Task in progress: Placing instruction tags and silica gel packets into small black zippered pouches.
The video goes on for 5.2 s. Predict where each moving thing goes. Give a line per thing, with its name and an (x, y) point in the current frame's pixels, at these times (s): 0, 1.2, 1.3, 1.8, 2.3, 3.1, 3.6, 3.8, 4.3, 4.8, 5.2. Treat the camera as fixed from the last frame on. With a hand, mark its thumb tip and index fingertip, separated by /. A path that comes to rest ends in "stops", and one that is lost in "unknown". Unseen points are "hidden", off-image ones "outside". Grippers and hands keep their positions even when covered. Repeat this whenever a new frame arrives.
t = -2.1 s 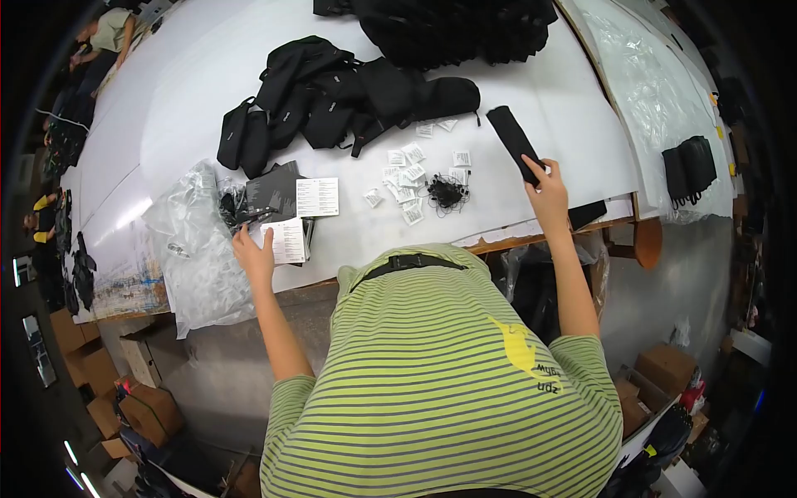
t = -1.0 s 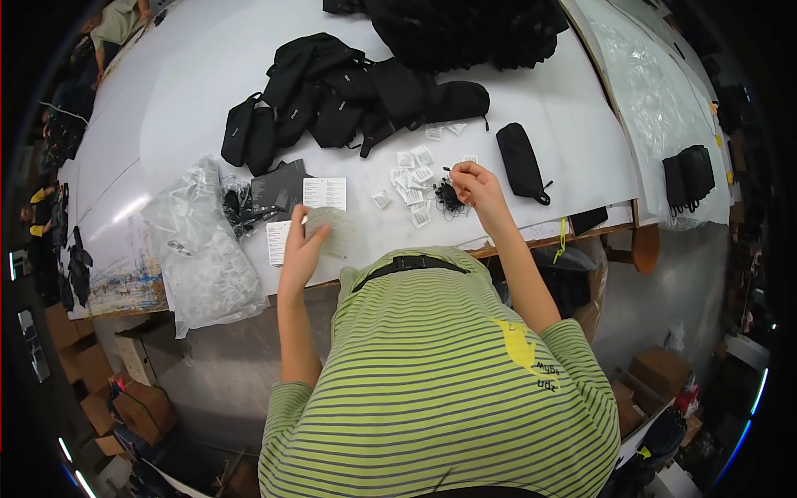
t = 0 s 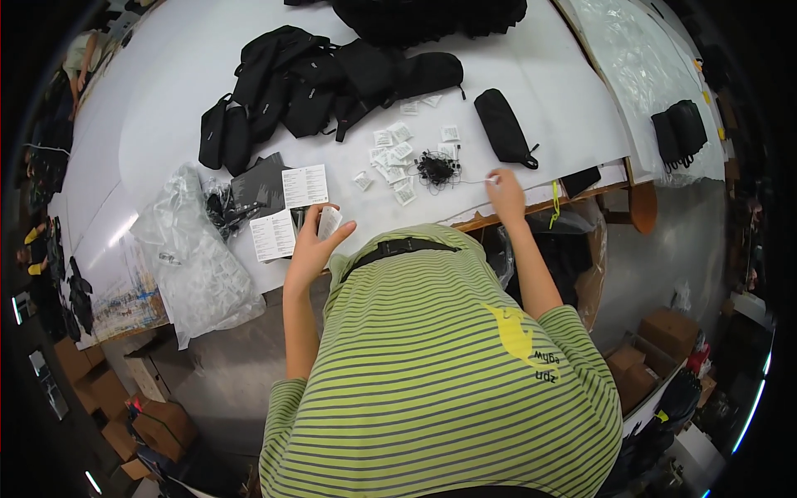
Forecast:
black zippered pouch: (352, 108) (352, 108) (352, 108) (352, 108) (352, 108) (352, 108) (360, 108) (375, 127) (377, 175) (376, 214) (342, 223)
black and white instruction tag: (329, 223) (349, 216) (357, 217) (361, 222) (363, 234) (384, 216) (393, 170) (398, 175) (381, 218) (367, 226) (353, 233)
thin black tag string: (478, 181) (434, 188) (429, 188) (390, 208) (385, 215) (375, 194) (400, 177) (398, 170) (389, 187) (377, 208) (367, 227)
left hand: (354, 226)/(336, 211) (366, 221)/(358, 203) (370, 217)/(368, 202) (378, 226)/(369, 208) (374, 228)/(372, 215) (368, 188)/(368, 193) (358, 148)/(350, 145) (377, 168)/(373, 163) (378, 205)/(380, 198) (366, 217)/(364, 212) (317, 222)/(323, 223)
right hand: (489, 183)/(495, 178) (441, 190)/(442, 197) (428, 191)/(427, 196) (394, 216)/(399, 214) (392, 217)/(396, 210) (379, 196)/(383, 196) (400, 177)/(399, 181) (404, 176)/(407, 177) (391, 212)/(393, 204) (376, 227)/(380, 221) (378, 220)/(385, 213)

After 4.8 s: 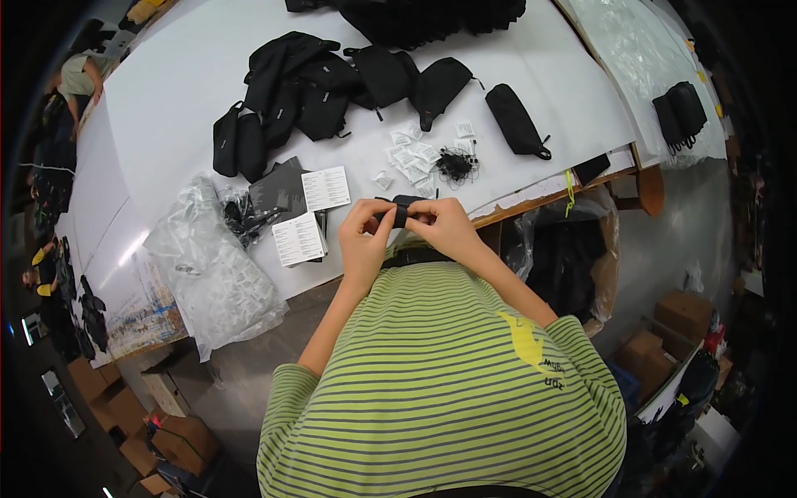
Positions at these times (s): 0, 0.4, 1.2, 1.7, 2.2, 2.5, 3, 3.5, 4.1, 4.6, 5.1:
black zippered pouch: (405, 209) (374, 220) (365, 249) (362, 260) (350, 281) (349, 279) (348, 269) (363, 284) (330, 272) (355, 297) (357, 266)
black and white instruction tag: (396, 221) (385, 229) (398, 213) (390, 244) (414, 277) (409, 243) (420, 229) (419, 259) (469, 226) (419, 183) (400, 178)
thin black tag string: (406, 203) (399, 222) hidden hidden (400, 256) (409, 247) (391, 258) (405, 238) (415, 223) hidden hidden
left hand: (394, 213)/(392, 209) (349, 219)/(355, 220) (380, 236)/(379, 233) (385, 244)/(376, 232) (361, 265)/(368, 252) (329, 281)/(324, 262) (328, 278)/(323, 270) (341, 299)/(333, 290) (311, 281)/(304, 278) (351, 329)/(344, 318) (347, 287)/(341, 274)
right hand: (404, 223)/(407, 217) (409, 215)/(415, 207) (395, 227)/(395, 231) (390, 252)/(394, 253) (416, 227)/(416, 241) (443, 208)/(437, 222) (484, 232)/(469, 236) (423, 247)/(396, 224) (461, 248)/(456, 214) (427, 163)/(415, 187) (401, 188)/(418, 197)

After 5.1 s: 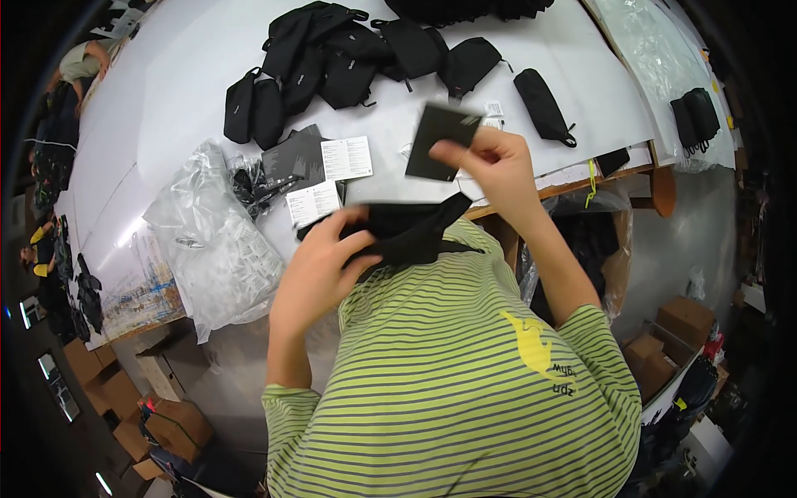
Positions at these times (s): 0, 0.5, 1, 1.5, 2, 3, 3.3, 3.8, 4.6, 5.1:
black zippered pouch: (392, 233) (454, 240) (470, 248) (451, 225) (379, 197) (363, 171) (387, 164) (428, 205) (542, 97) (540, 99)
white silica gel packet: (410, 153) (410, 153) (393, 146) hidden hidden hidden hidden hidden hidden hidden
left hand: (374, 261)/(368, 246) (431, 203)/(428, 198) (404, 148)/(392, 140) (418, 210)/(409, 187) (369, 178)/(357, 156) (336, 143)/(353, 134) (346, 153)/(356, 141) (358, 208)/(328, 163) (319, 212)/(278, 210) (308, 216)/(291, 219)
right hand: (443, 151)/(458, 164) (469, 265)/(480, 246) (478, 268)/(484, 245) (471, 241)/(470, 230) (462, 182)/(454, 185) (431, 233)/(437, 226) (425, 227)/(394, 211) (482, 202)/(477, 161) (555, 133)/(551, 113) (502, 167)/(506, 165)

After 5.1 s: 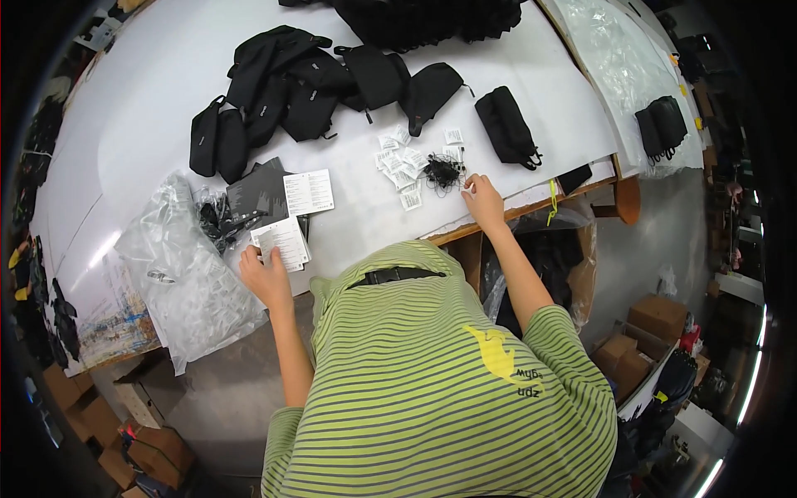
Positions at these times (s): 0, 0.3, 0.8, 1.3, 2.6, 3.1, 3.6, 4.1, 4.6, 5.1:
black zippered pouch: (248, 75) (248, 75) (248, 75) (248, 75) (248, 75) (248, 75) (248, 75) (248, 75) (252, 78) (340, 176)
black and white instruction tag: (279, 244) (279, 244) (281, 238) (307, 243) (345, 240) (353, 248) (384, 262) (360, 202) (355, 198) (389, 187)
thin black tag string: (462, 186) (474, 166) (455, 177) (460, 167) (380, 228) (377, 224) (373, 222) (355, 179) hidden hidden
left hand: (274, 249)/(257, 252) (271, 248)/(259, 250) (289, 232)/(268, 218) (336, 244)/(309, 223) (369, 241)/(354, 224) (362, 242)/(360, 239) (361, 212)/(363, 219) (284, 118)/(282, 123) (266, 123)/(257, 127) (350, 208)/(356, 201)
right hand: (463, 193)/(467, 189) (482, 166)/(487, 168) (476, 168)/(470, 155) (475, 164)/(477, 165) (388, 235)/(389, 233) (384, 231)/(387, 225) (382, 227)/(384, 230) (367, 200)/(373, 202) (366, 204)/(368, 205) (378, 214)/(381, 207)

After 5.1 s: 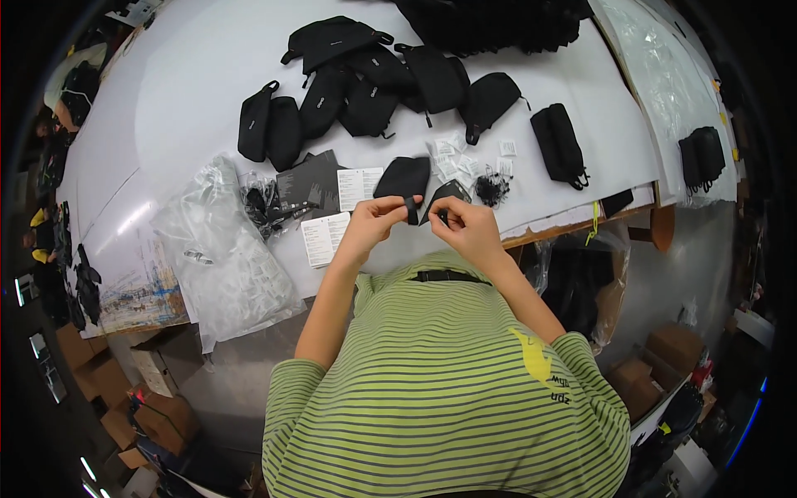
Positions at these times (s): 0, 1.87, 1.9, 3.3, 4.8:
black zippered pouch: (402, 181) (431, 239) (431, 239) (420, 256) (418, 268)
black and white instruction tag: (447, 195) hidden hidden (442, 232) (476, 221)
left hand: (406, 212)/(412, 204) (414, 240)/(412, 218) (414, 239)/(410, 217) (430, 263)/(431, 267) (394, 269)/(392, 248)
right hand: (434, 221)/(437, 214) (425, 274)/(429, 259) (424, 274)/(428, 259) (443, 258)/(444, 247) (535, 243)/(528, 224)

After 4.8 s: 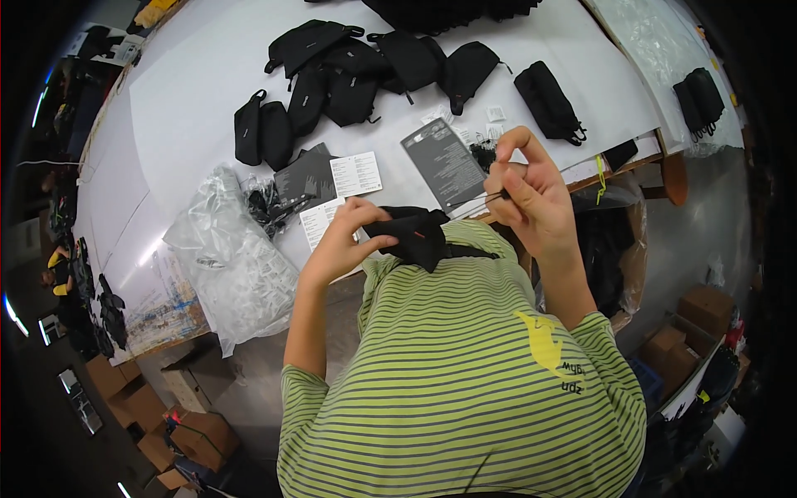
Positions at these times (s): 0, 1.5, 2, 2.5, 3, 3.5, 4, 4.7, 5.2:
black zippered pouch: (408, 234) (426, 237) (415, 256) (394, 264) (390, 260) (427, 255) (450, 223) (491, 214) (508, 168)
black and white instruction tag: (442, 163) (483, 159) (455, 199) (437, 226) (485, 168) (537, 133) (496, 161) hidden hidden
thin black tag string: (478, 198) (512, 186) (460, 208) (426, 223) (438, 176) hidden hidden hidden hidden
white silica gel packet: hidden hidden hidden hidden hidden hidden (438, 143) (437, 148) (504, 153)
left hand: (391, 243)/(386, 223) (405, 254)/(397, 243) (393, 287)/(386, 270) (372, 293)/(363, 283) (371, 288)/(370, 278) (407, 279)/(398, 269) (445, 257)/(435, 240) (442, 156)/(440, 142) (474, 141)/(470, 127)
right hand: (510, 174)/(500, 157) (549, 163)/(542, 146) (455, 246)/(417, 209) (425, 240)/(417, 234) (475, 174)/(472, 172) (531, 121)/(522, 120) (497, 144)/(503, 162) (511, 237)/(522, 221) (532, 199)/(543, 190)

